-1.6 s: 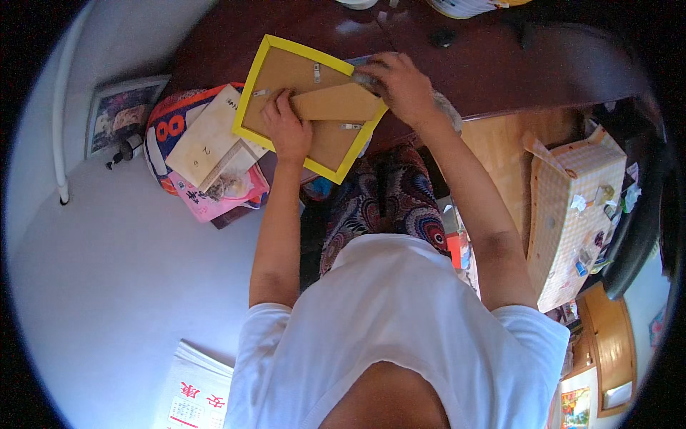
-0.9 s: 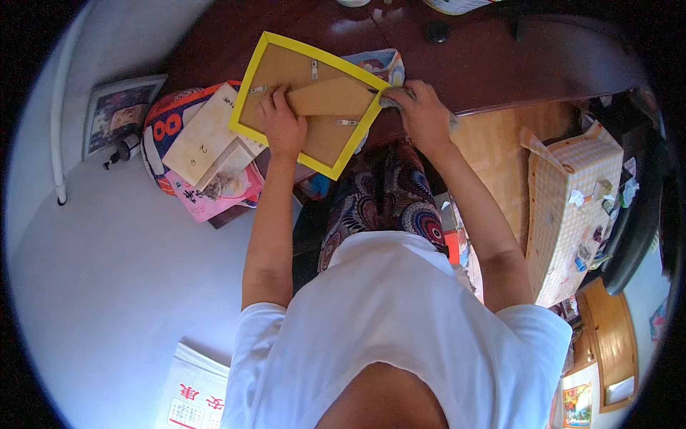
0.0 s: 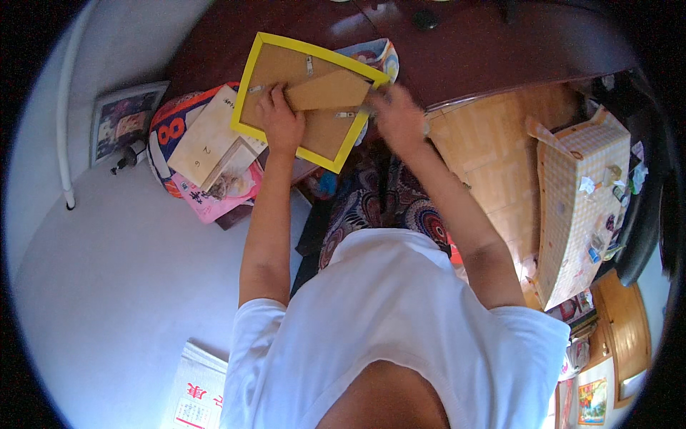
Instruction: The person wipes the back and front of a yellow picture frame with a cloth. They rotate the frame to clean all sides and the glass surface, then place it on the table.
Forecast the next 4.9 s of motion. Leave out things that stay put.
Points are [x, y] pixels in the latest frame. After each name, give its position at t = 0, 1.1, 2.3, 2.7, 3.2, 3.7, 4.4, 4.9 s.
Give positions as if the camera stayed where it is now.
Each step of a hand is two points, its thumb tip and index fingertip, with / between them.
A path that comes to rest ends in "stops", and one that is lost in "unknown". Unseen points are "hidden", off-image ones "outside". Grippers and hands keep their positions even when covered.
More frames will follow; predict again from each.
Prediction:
gray cleaning cloth: [375, 101] [369, 100] [357, 124] [382, 86] [374, 89] [379, 78] [390, 102] [379, 92]
left hand: [296, 108]/[280, 84] [303, 104]/[283, 81] [309, 103]/[283, 80] [308, 101]/[283, 79] [307, 106]/[283, 83] stops
right hand: [381, 106]/[366, 93] [371, 82]/[382, 78] [369, 134]/[356, 118] [387, 97]/[384, 76] [377, 86]/[364, 63] [382, 89]/[370, 68] [396, 105]/[388, 84] [386, 102]/[381, 79]

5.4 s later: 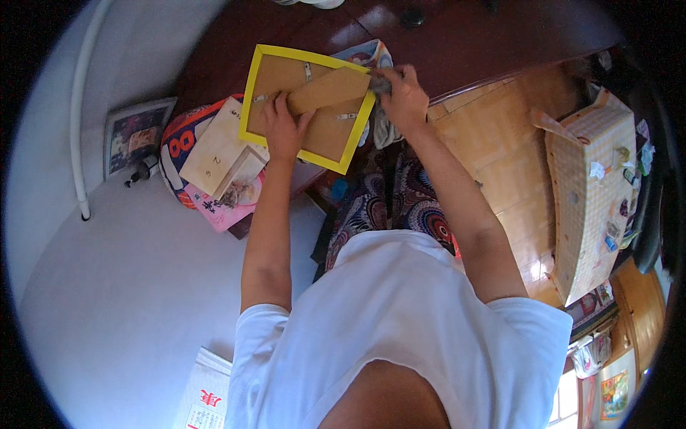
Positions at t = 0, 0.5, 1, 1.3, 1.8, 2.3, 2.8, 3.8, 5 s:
yellow picture frame: [308, 106] [308, 105] [308, 105] [308, 105] [308, 100] [297, 103] [314, 109] [444, 125] [394, 98]
gray cleaning cloth: [382, 88] [357, 126] [364, 118] [348, 160] [350, 156] [383, 148] [428, 126] [552, 241] [542, 133]
left hand: [311, 112]/[283, 92] [316, 112]/[285, 90] [318, 114]/[286, 90] [311, 111]/[279, 90] [258, 137]/[270, 135] [254, 135]/[255, 126] [265, 170]/[241, 151] [371, 181]/[348, 152] [275, 177]/[244, 119]
right hand: [385, 94]/[379, 73] [368, 133]/[356, 118] [374, 131]/[362, 113] [360, 166]/[344, 152] [358, 163]/[344, 148] [388, 131]/[389, 119] [415, 145]/[436, 102] [575, 248]/[588, 210] [545, 125]/[564, 109]

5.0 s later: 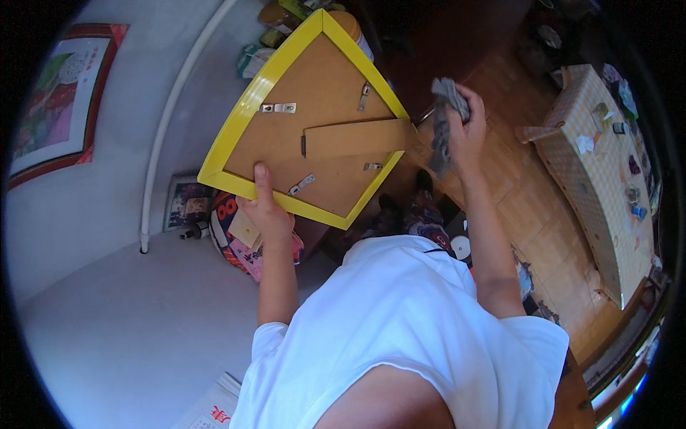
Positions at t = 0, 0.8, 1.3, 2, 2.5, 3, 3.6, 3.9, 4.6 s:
yellow picture frame: [311, 129] [319, 131] [302, 122] [304, 120] [324, 133] [334, 137] [339, 136] [344, 134] [336, 130]
gray cleaning cloth: [447, 116] [393, 71] [404, 92] [395, 62] [380, 16] [396, 27] [402, 30] [427, 35] [392, 57]
left hand: [260, 164]/[253, 151] [270, 165]/[257, 148] [241, 158]/[231, 137] [243, 162]/[226, 143] [268, 161]/[257, 146] [278, 150]/[274, 140] [282, 140]/[284, 133] [298, 145]/[296, 141] [315, 160]/[307, 156]
right hand: [444, 108]/[452, 88] [397, 85]/[387, 63] [407, 103]/[398, 84] [399, 78]/[389, 51] [371, 22]/[374, 7] [399, 34]/[391, 16] [401, 39]/[394, 24] [441, 27]/[421, 31] [385, 61]/[391, 51]

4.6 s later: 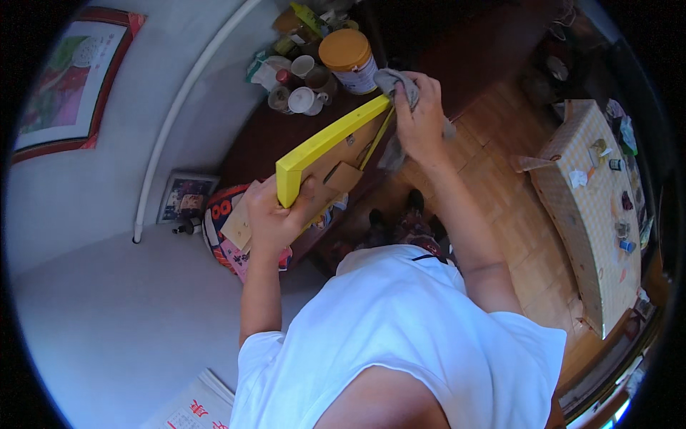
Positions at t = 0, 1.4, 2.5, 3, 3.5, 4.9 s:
yellow picture frame: [334, 156] [326, 175] [327, 181] [325, 194] [319, 193] [314, 185]
gray cleaning cloth: [397, 88] [355, 169] [364, 175] [355, 181] [352, 181] [329, 167]
left hand: [311, 182]/[305, 176] [320, 184]/[306, 177] [312, 196]/[303, 184] [314, 221]/[299, 205] [310, 219]/[296, 205] [315, 191]/[303, 186]
right hand: [389, 92]/[396, 82] [352, 157]/[358, 158] [366, 154]/[374, 147] [345, 164]/[347, 170] [348, 162]/[346, 163] [326, 173]/[324, 163]

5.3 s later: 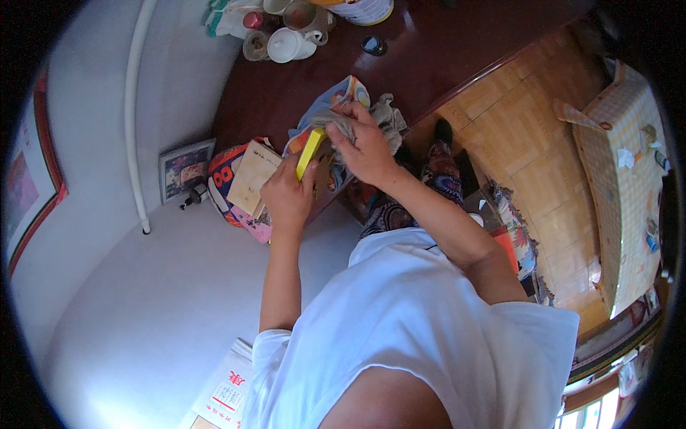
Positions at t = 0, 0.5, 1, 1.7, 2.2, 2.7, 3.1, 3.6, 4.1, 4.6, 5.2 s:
yellow picture frame: [317, 150] [319, 147] [314, 160] [307, 159] [307, 165] [306, 163] [315, 156] [312, 156] [317, 149] [310, 164] [302, 156]
gray cleaning cloth: [338, 124] [374, 122] [325, 98] [316, 100] [302, 127] [319, 115] [293, 177] [294, 169] [321, 200] [315, 112] [380, 124]
left hand: [315, 161]/[301, 155] [307, 157]/[291, 146] [293, 207]/[274, 189] [291, 198]/[278, 181] [294, 200]/[283, 181] [294, 200]/[277, 184] [298, 204]/[289, 191] [297, 205]/[288, 195] [297, 208]/[289, 198] [296, 206]/[287, 196] [297, 162]/[291, 154]
right hand: [335, 125]/[337, 118] [362, 112]/[367, 97] [325, 112]/[329, 90] [329, 113]/[324, 90] [316, 131]/[304, 113] [333, 118]/[317, 102] [305, 180]/[286, 177] [308, 169]/[288, 165] [288, 220]/[274, 219] [328, 118]/[308, 102] [404, 87]/[401, 76]

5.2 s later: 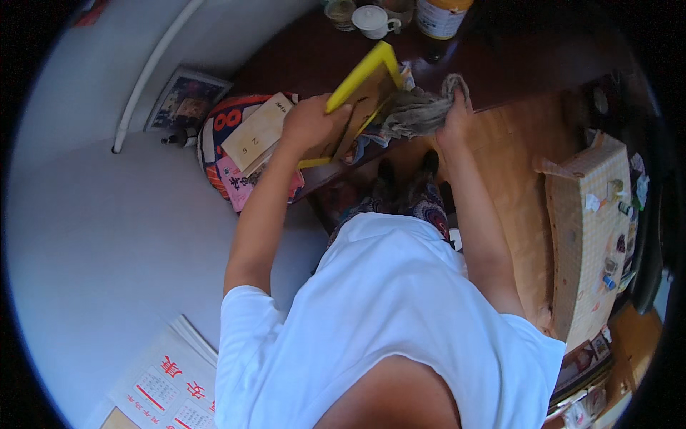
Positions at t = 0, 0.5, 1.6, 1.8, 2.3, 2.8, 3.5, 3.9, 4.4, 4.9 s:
yellow picture frame: [352, 107] [304, 74] [312, 35] [310, 25] [305, 19] [288, 8] outside outside outside [318, 3]
gray cleaning cloth: [421, 110] [405, 120] [381, 96] [366, 118] [368, 115] [364, 125] [389, 96] [403, 97] [359, 89] [354, 102]
left hand: [349, 108]/[336, 105] [268, 89]/[276, 85] [269, 70]/[282, 60] [267, 67]/[283, 57] [259, 65]/[276, 55] [249, 55]/[261, 42] [262, 45]/[274, 32] [273, 47]/[278, 37] [276, 52]/[286, 39] [281, 47]/[292, 40]
right hand: [456, 86]/[451, 80] [411, 115]/[412, 109] [379, 102]/[383, 94] [367, 124]/[374, 114] [371, 118]/[379, 108] [365, 122]/[372, 114] [383, 89]/[393, 69] [394, 85]/[389, 75] [369, 97]/[372, 81] [367, 113]/[365, 101]

